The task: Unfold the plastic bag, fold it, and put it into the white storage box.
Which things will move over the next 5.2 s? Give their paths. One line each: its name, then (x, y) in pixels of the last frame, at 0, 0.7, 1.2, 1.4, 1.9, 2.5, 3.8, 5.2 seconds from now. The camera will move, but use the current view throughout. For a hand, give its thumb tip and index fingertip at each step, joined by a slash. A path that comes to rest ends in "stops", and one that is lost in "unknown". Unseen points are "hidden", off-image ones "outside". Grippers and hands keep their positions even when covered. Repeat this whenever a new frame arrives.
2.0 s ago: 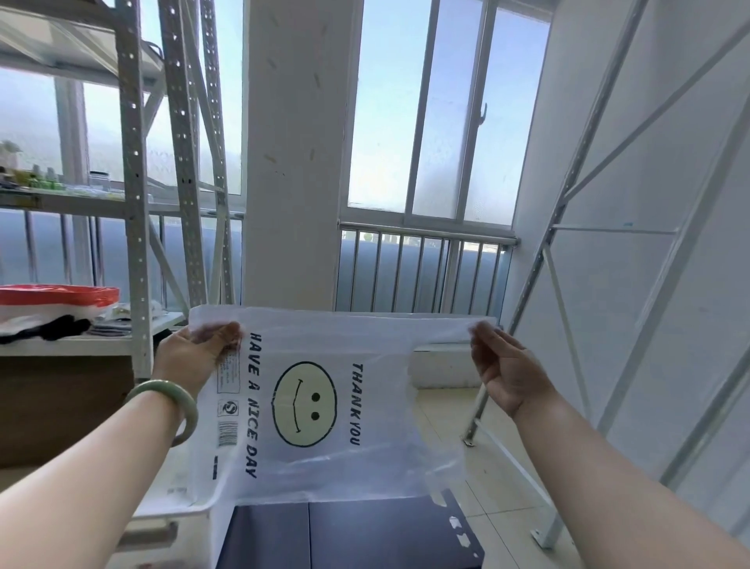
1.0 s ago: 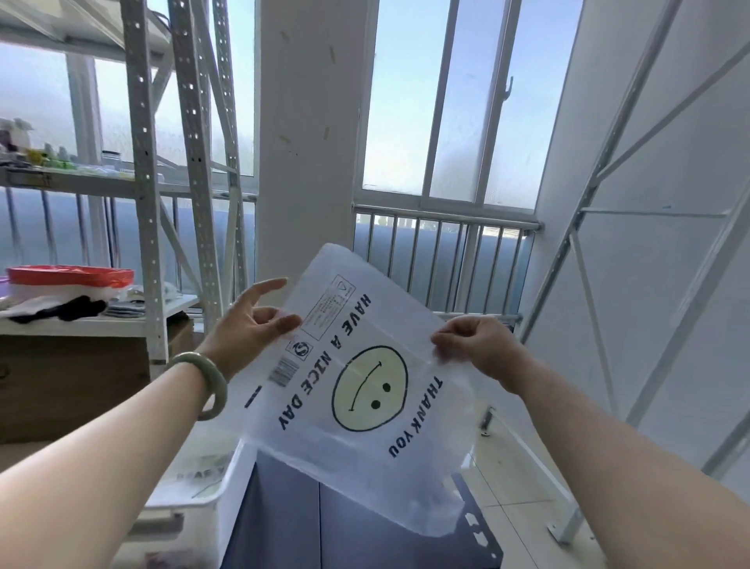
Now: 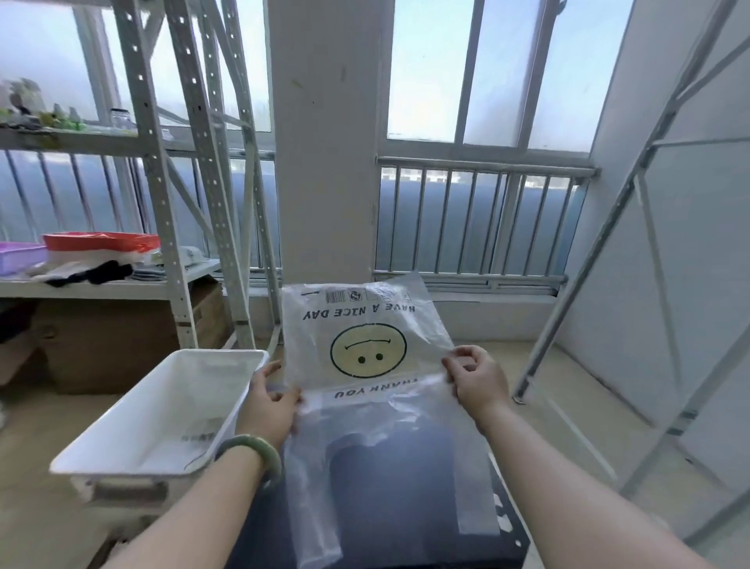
translucent smiley-face plastic bag: (371, 375) (368, 449) (385, 447) (380, 444) (390, 421) (349, 431) (348, 431) (357, 440)
left hand: (298, 383)/(283, 361) (307, 465)/(287, 435) (334, 473)/(299, 435) (318, 479)/(299, 445) (340, 476)/(355, 449) (327, 482)/(326, 449) (327, 480)/(320, 445) (343, 526)/(344, 511)
right hand: (445, 358)/(449, 355) (439, 444)/(434, 436) (464, 452)/(455, 435) (443, 443)/(449, 420) (393, 477)/(383, 447) (475, 442)/(482, 447) (358, 437)/(370, 404) (411, 476)/(420, 515)

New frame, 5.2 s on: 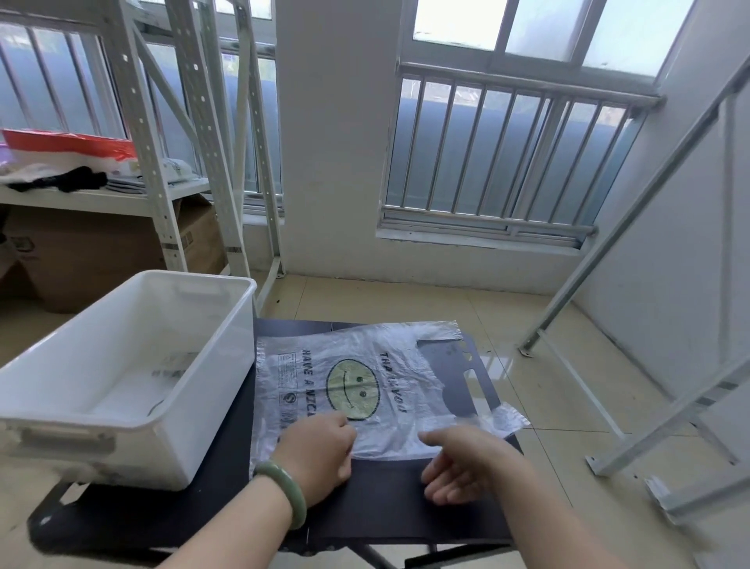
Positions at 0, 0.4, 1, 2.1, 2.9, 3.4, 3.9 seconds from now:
translucent smiley-face plastic bag: (357, 389) (370, 408) (400, 422) (390, 307) (373, 388) (374, 390) (377, 393)
left hand: (336, 483)/(338, 468) (431, 452)/(417, 450) (342, 383)/(337, 416) (315, 365)/(310, 345) (313, 409)/(296, 395) (306, 409)/(299, 389) (305, 413)/(304, 361)
right hand: (419, 435)/(426, 479) (413, 421)/(415, 418) (455, 413)/(437, 379) (480, 349)/(476, 347) (445, 407)/(464, 430) (452, 405)/(468, 433) (454, 405)/(468, 406)

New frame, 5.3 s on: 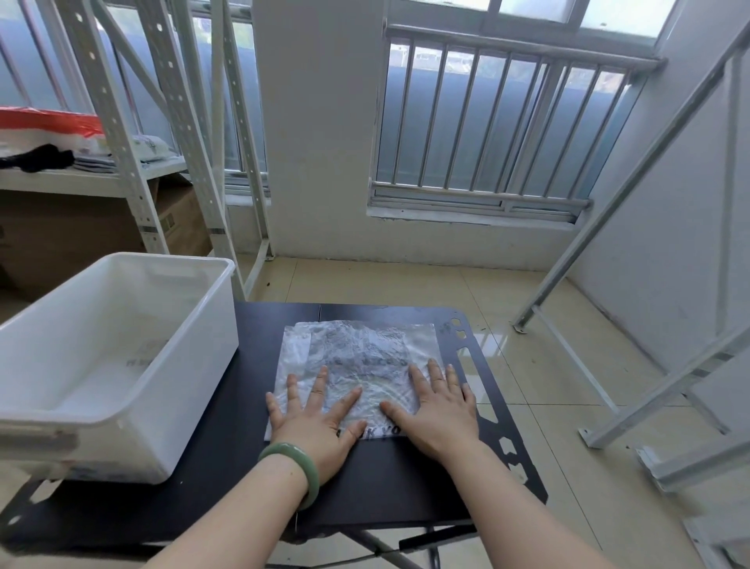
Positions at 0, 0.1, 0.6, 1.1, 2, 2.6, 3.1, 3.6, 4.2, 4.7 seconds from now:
translucent smiley-face plastic bag: (361, 375) (361, 376) (369, 381) (371, 375) (358, 401) (364, 409) (352, 414) (354, 416) (360, 367) (292, 304)
left hand: (363, 416)/(361, 380) (361, 416)/(359, 381) (355, 445)/(384, 421) (389, 458)/(382, 407) (305, 402)/(290, 361) (336, 414)/(343, 382) (331, 417)/(337, 372) (321, 409)/(304, 366) (304, 348)/(309, 346) (220, 274)/(204, 275)
right hand: (384, 399)/(411, 357) (392, 386)/(411, 347) (451, 387)/(474, 372) (425, 404)/(424, 406) (406, 381)/(435, 346) (339, 406)/(342, 372) (361, 399)/(378, 365) (375, 400)/(396, 365) (405, 368)/(437, 344) (378, 307)/(375, 312)

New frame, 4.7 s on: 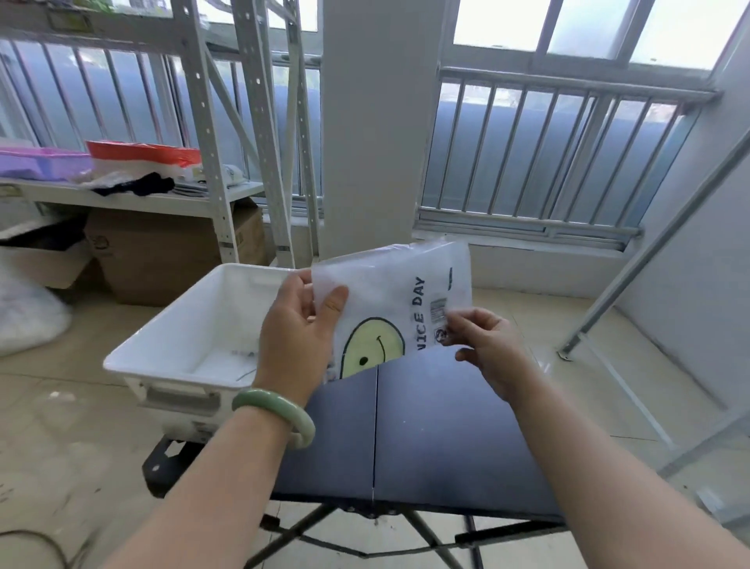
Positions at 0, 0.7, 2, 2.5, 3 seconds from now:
translucent smiley-face plastic bag: (393, 307) (242, 316) (256, 351) stops
white plastic storage box: (209, 346) (209, 346) (242, 342) (299, 352) (406, 372)
left hand: (344, 281)/(333, 281) (165, 328)/(193, 314) (173, 326)/(172, 304) (228, 355)/(191, 344) (300, 355)/(313, 347)
right hand: (448, 317)/(446, 321) (298, 258)/(282, 258) (332, 278)/(345, 287) (405, 306)/(411, 321) (505, 355)/(502, 368)

